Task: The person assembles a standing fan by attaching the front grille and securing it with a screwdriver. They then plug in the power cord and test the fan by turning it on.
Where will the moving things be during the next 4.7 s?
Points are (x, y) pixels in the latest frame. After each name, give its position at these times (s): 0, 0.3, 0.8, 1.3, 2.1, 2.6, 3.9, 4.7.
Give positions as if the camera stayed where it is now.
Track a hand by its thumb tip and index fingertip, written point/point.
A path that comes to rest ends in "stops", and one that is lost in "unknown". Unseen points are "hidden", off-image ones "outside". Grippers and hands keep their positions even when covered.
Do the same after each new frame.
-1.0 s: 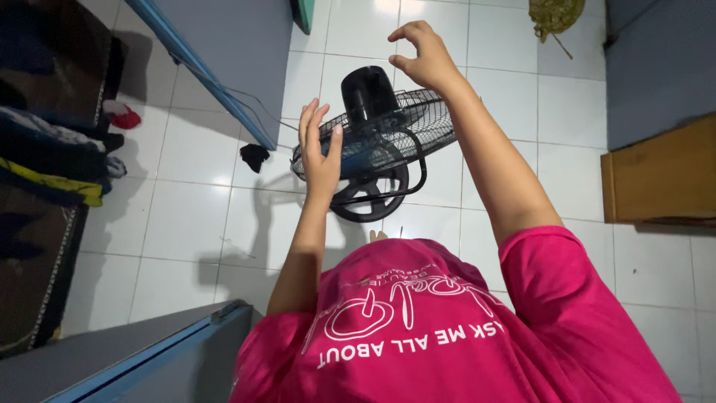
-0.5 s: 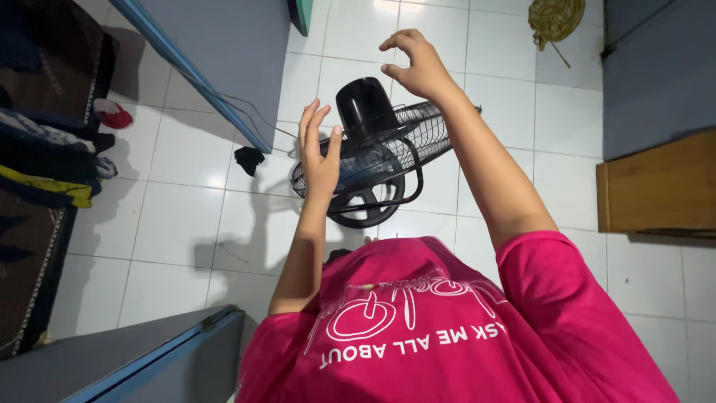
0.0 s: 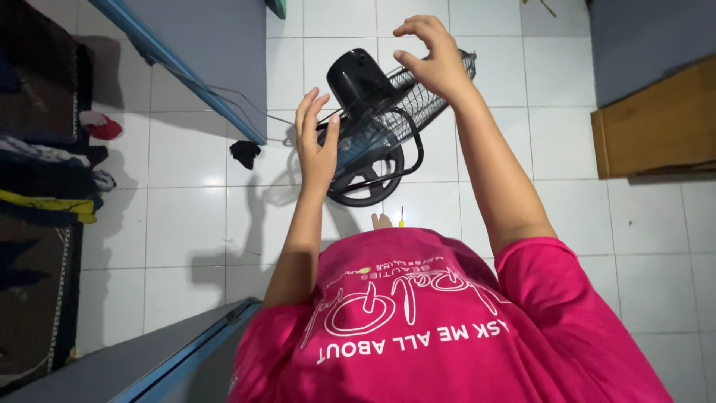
black standing fan: (378, 125) (376, 132) (375, 132) (383, 119) (388, 108) stops
left hand: (335, 117)/(328, 98) (336, 134)/(330, 114) (333, 138)/(327, 118) (343, 107)/(336, 89) (348, 95)/(342, 77) (351, 94)/(345, 76) (357, 99)/(353, 82) unknown
right hand: (398, 57)/(399, 36) (410, 77)/(413, 56) (407, 78)/(410, 58) (413, 37)/(413, 15) (412, 22)/(411, 1) (416, 23)/(416, 3) (420, 29)/(420, 9) (422, 30)/(422, 10)

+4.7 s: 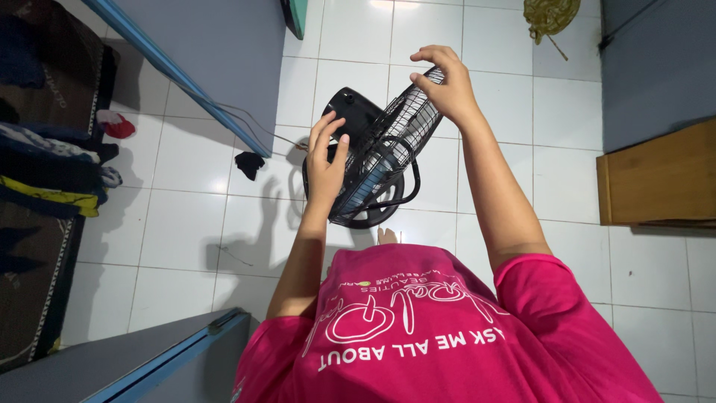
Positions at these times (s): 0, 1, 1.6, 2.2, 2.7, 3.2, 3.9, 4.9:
right hand: (413, 78)/(414, 60) (415, 81)/(417, 64) (418, 88)/(419, 69) (417, 89)/(418, 74) (397, 76)/(394, 60) (371, 98)/(357, 81) (374, 109)/(351, 98) (372, 116)/(363, 97)

